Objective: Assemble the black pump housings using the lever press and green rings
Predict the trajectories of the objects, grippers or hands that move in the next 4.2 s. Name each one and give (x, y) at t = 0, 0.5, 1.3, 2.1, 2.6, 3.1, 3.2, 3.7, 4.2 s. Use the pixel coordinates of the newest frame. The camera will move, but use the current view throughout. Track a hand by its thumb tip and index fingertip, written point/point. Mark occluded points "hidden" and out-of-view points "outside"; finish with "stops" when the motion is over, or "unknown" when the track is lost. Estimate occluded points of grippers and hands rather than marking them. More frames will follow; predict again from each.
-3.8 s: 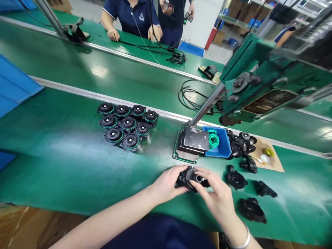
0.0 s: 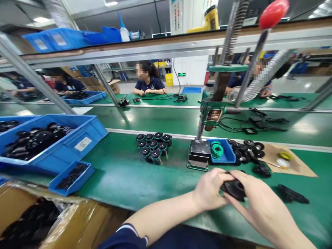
black pump body with green ring: (228, 190) outside outside hidden hidden hidden hidden hidden hidden
black pump cover with spout: (236, 190) outside outside hidden hidden hidden hidden hidden hidden
black pump body with green ring: (156, 156) (156, 156) (172, 174) (196, 181) (197, 182) (191, 183) stops
black pump cover with spout: (270, 208) (270, 208) (241, 202) (214, 181) (209, 177) (194, 171) stops
left hand: (238, 202)/(236, 178) (159, 159)/(158, 142) (176, 180)/(178, 160) (195, 189)/(192, 164) (196, 190)/(193, 171) stops
right hand: (232, 198)/(232, 177) outside (251, 213)/(242, 197) (222, 187)/(220, 181) (209, 178)/(210, 175) (196, 177)/(195, 171) stops

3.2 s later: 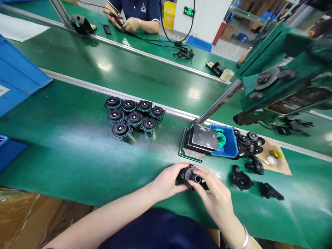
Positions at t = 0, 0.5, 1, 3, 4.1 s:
black pump body with green ring: (181, 178) (181, 178) (182, 179) (226, 143) outside
black pump cover with spout: (193, 177) (194, 177) (195, 178) (217, 128) hidden
left hand: (190, 188)/(190, 166) (190, 187)/(190, 166) (188, 187)/(190, 167) (222, 144)/(219, 122) (164, 131)/(159, 113)

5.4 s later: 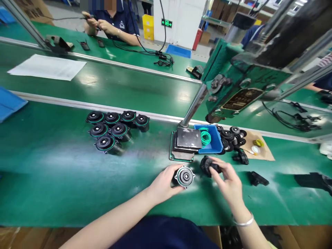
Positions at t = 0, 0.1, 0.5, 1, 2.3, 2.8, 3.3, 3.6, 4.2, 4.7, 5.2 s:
press lever with red knob: (301, 47) hidden hidden hidden hidden hidden outside outside stops
black pump body with green ring: (184, 177) (183, 177) (178, 179) (177, 179) (191, 134) (189, 134) (187, 131) (188, 182) (290, 189) (308, 179) (308, 179)
black pump cover with spout: (210, 167) (201, 174) (189, 177) (190, 177) (195, 127) (193, 128) (191, 125) (192, 177) (303, 189) (325, 181) (325, 181)
black pump body with green ring: (142, 122) (142, 122) (142, 122) (142, 122) (142, 122) (142, 122) (142, 122) (142, 122) (142, 123) (153, 163) (183, 175)
black pump cover with spout: (258, 179) (258, 179) (258, 179) (258, 179) (258, 179) (258, 179) (258, 179) (258, 179) (258, 179) (261, 179) (214, 175)
left hand: (183, 187)/(184, 167) (184, 188)/(184, 167) (185, 188)/(183, 167) (185, 187)/(183, 166) (202, 141)/(199, 122) (203, 142)/(199, 122) (202, 143)/(196, 124) (197, 190)/(201, 176) (152, 123)/(151, 110) (160, 172)/(165, 153) (184, 186)/(183, 161)
right hand: (208, 172)/(210, 168) (203, 176)/(205, 171) (189, 181)/(189, 174) (189, 180)/(189, 174) unknown

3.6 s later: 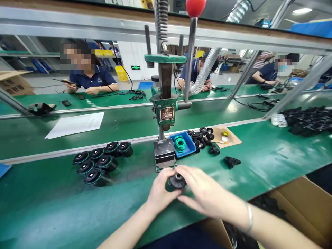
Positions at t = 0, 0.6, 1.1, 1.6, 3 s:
black pump body with green ring: (172, 184) (260, 160) (266, 147) stops
black pump cover with spout: (178, 181) (271, 156) (279, 143) stops
black pump body with green ring: (124, 149) (125, 150) (142, 181) (171, 182) (166, 186)
black pump cover with spout: (232, 162) (232, 162) (232, 160) (194, 171) (167, 176)
left hand: (179, 187)/(176, 173) (131, 147)/(129, 137) (147, 186)/(148, 168) (172, 191)/(165, 169) (173, 191)/(167, 173)
right hand: (183, 188)/(178, 165) (263, 152)/(274, 153) (235, 168)/(228, 166) (192, 175)/(191, 168) (171, 181)/(168, 175)

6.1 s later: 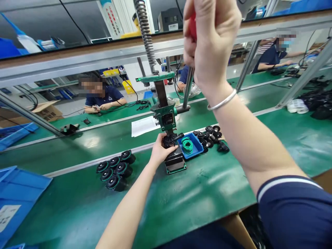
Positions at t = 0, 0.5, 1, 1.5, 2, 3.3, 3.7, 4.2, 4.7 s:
press lever with red knob: (191, 69) (183, 90) stops
black pump body with green ring: (169, 145) (199, 191) (243, 164) (288, 136) hidden hidden hidden hidden hidden
black pump cover with spout: (171, 139) (203, 186) (246, 160) (292, 133) hidden hidden hidden hidden hidden
black pump body with green ring: (114, 183) (114, 183) (114, 183) (143, 187) (175, 183) (176, 182) (174, 181) (178, 178) (181, 186)
black pump cover with spout: (223, 147) (223, 147) (223, 147) (223, 146) (217, 171) (205, 171) (204, 171) (206, 169) (186, 178)
left hand: (176, 148)/(168, 137) (208, 197)/(203, 176) (126, 179)/(95, 179) (152, 186)/(137, 175) (180, 191)/(168, 170) (176, 186)/(168, 170) (177, 183)/(167, 168) (181, 183)/(168, 167) (183, 188)/(175, 174)
right hand: outside/(187, 2) (199, 193)/(200, 175) unknown

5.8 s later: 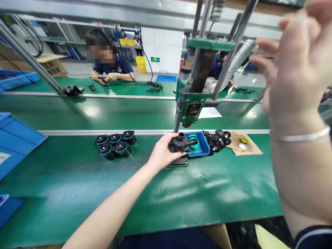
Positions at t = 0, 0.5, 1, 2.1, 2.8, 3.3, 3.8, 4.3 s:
press lever with red knob: (238, 38) (249, 46) (262, 55) hidden hidden (228, 59) stops
black pump body with green ring: (176, 149) (179, 143) (178, 140) (325, 163) hidden hidden hidden hidden
black pump cover with spout: (181, 142) (183, 138) (181, 134) outside hidden hidden hidden hidden
black pump cover with spout: hidden hidden hidden hidden hidden hidden outside (239, 183)
left hand: (185, 156)/(180, 139) (188, 145)/(182, 131) (189, 146)/(182, 132) (210, 197)/(211, 183) (207, 200)/(211, 189) (169, 177)/(170, 168) unknown

